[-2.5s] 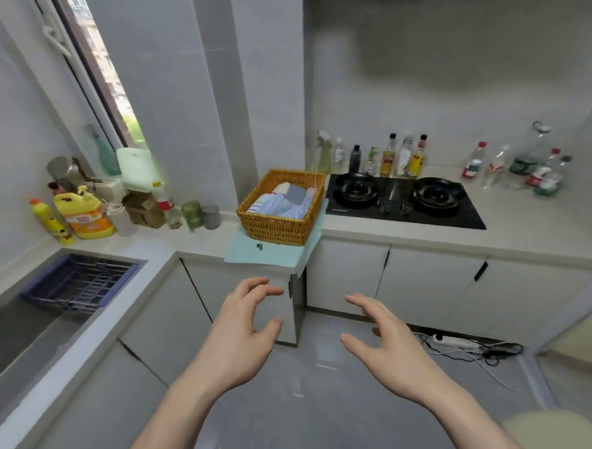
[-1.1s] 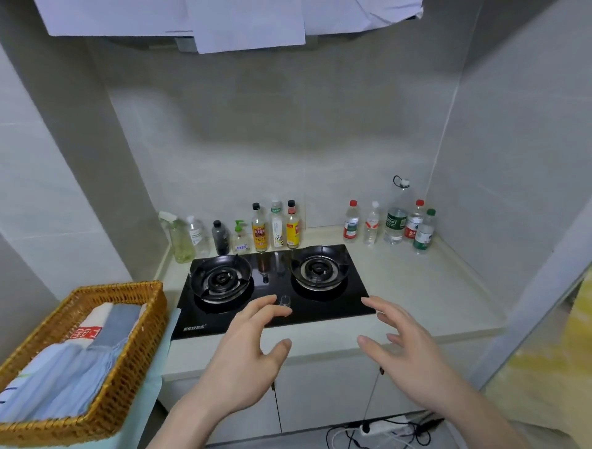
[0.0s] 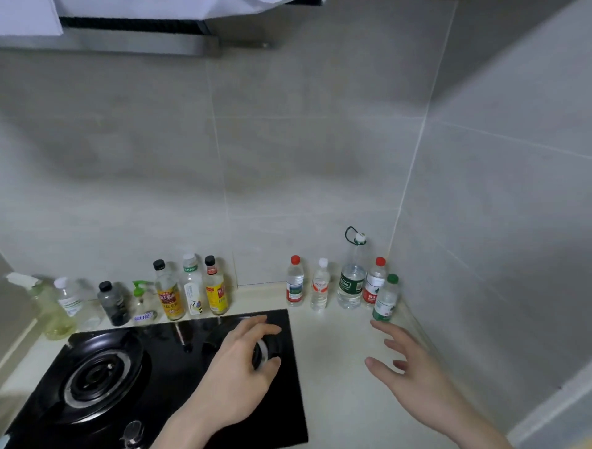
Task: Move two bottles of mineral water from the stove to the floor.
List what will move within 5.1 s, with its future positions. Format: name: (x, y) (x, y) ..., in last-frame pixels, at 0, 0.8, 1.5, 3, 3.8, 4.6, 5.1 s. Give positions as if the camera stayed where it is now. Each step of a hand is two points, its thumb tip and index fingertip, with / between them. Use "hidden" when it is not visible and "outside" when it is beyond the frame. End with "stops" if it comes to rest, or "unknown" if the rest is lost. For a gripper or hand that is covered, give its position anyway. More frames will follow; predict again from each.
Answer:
small clear water bottle with white cap: (320, 285) (320, 285) (320, 285) (339, 338) (344, 374) (324, 437) outside
small water bottle with green cap: (386, 299) (386, 299) (384, 302) (380, 340) (383, 363) (352, 395) outside
left hand: (278, 360)/(282, 329) (312, 298)/(314, 276) (332, 267)/(329, 249) (349, 324)/(348, 316) (345, 364)/(345, 351) (328, 417)/(324, 402) outside
right hand: (368, 359)/(370, 322) (387, 313)/(391, 290) (389, 293)/(388, 270) (386, 316)/(376, 318) (387, 369)/(379, 362) (355, 376)/(347, 380) outside

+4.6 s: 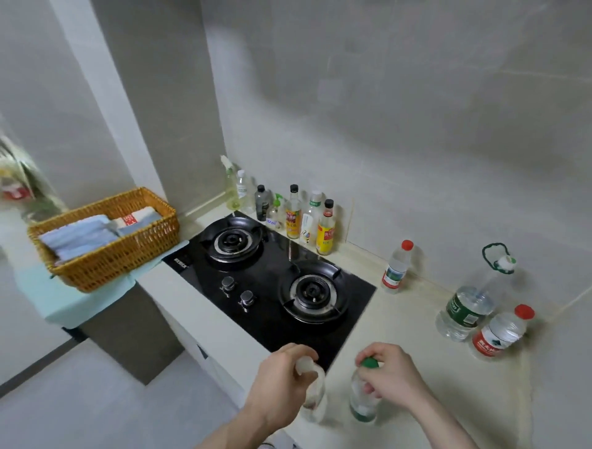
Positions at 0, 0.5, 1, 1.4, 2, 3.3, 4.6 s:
small clear water bottle with white cap: (313, 391) (119, 411) outside outside outside hidden hidden
small water bottle with green cap: (365, 393) (148, 392) outside outside outside hidden outside
left hand: (313, 372)/(319, 360) (122, 404)/(123, 389) outside outside outside unknown
right hand: (369, 374)/(358, 368) (179, 370)/(165, 368) outside outside outside unknown

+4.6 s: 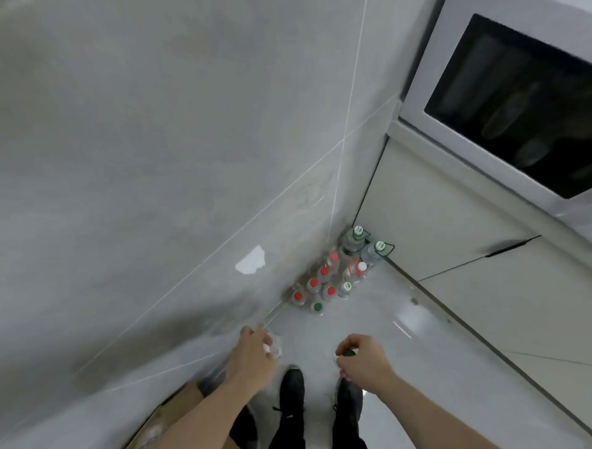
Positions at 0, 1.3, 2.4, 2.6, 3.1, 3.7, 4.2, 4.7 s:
small clear water bottle with white cap: (273, 346) (289, 307) (292, 315) (292, 315) (292, 315) hidden hidden hidden
small water bottle with green cap: (345, 356) (305, 308) hidden hidden outside hidden hidden hidden
left hand: (269, 347)/(272, 339) (287, 315)/(289, 309) (339, 355)/(348, 330) (390, 370)/(405, 343) outside unknown
right hand: (346, 364)/(338, 360) (303, 327)/(295, 320) (402, 377)/(385, 338) (459, 418)/(445, 364) outside unknown

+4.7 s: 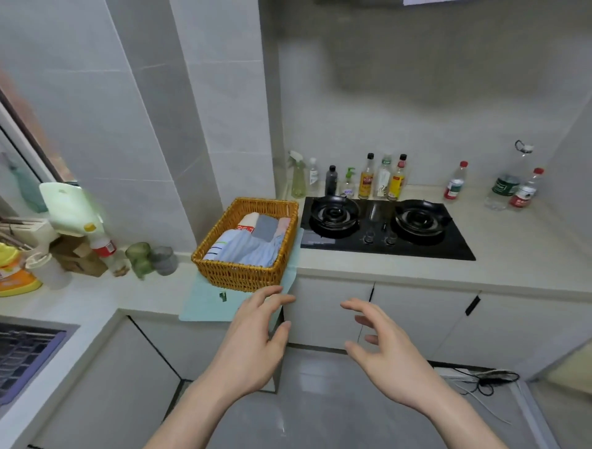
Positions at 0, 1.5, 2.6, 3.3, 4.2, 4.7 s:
red-capped water bottle with green and white label: (455, 181) (455, 181) (455, 181) (455, 181) (458, 188) (474, 204)
red-capped water bottle with red and white label: (524, 190) (524, 190) (524, 190) (524, 190) (525, 194) (535, 208)
left hand: (287, 321)/(295, 298) (477, 177)/(482, 165) (501, 168)/(500, 160) (492, 166)/(481, 157) (472, 172)/(473, 169) (492, 194)/(495, 195)
right hand: (349, 339)/(340, 304) (518, 187)/(519, 166) (552, 176)/(551, 161) (558, 176)/(554, 167) (542, 176)/(538, 175) (558, 194)/(554, 192)

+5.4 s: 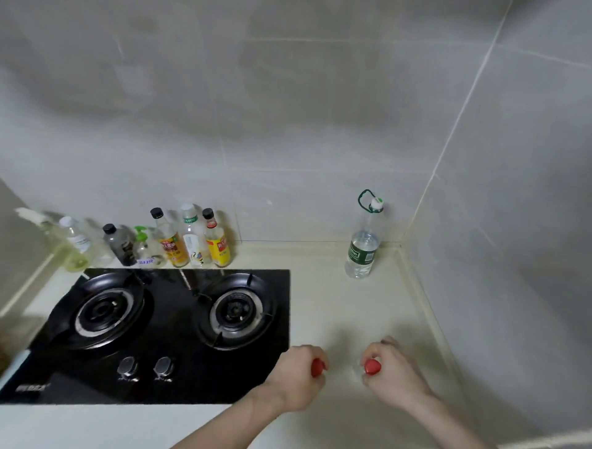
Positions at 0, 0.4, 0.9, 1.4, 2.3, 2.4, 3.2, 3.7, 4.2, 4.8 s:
red-capped water bottle with green and white label: (317, 368) (305, 392) outside outside hidden hidden hidden hidden hidden hidden
red-capped water bottle with red and white label: (368, 368) (359, 386) outside outside hidden hidden hidden hidden hidden hidden
left hand: (320, 372)/(327, 366) (305, 385)/(312, 373) outside outside unknown
right hand: (371, 375)/(364, 371) (360, 374)/(354, 374) outside outside unknown

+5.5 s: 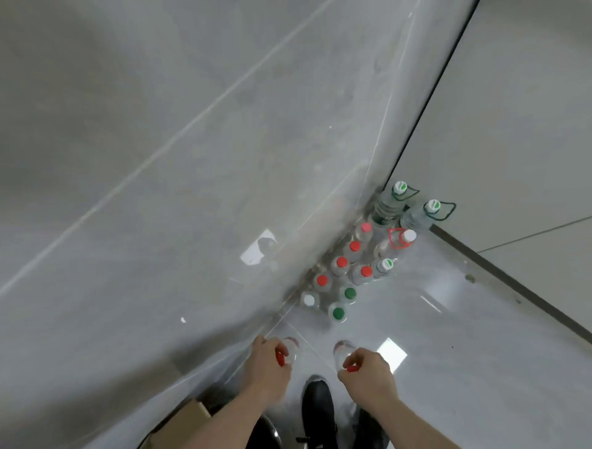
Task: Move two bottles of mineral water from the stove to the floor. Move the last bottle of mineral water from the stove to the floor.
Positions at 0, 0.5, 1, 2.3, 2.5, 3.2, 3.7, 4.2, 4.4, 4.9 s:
red-capped water bottle with green and white label: (287, 352) (296, 323) (296, 314) hidden hidden hidden hidden hidden hidden hidden
red-capped water bottle with red and white label: (346, 356) (326, 330) (319, 319) hidden hidden hidden hidden hidden hidden hidden
left hand: (286, 360)/(288, 353) (296, 333)/(296, 328) (296, 322)/(298, 317) unknown
right hand: (340, 375)/(341, 369) (320, 342)/(323, 338) (314, 325)/(318, 326) unknown

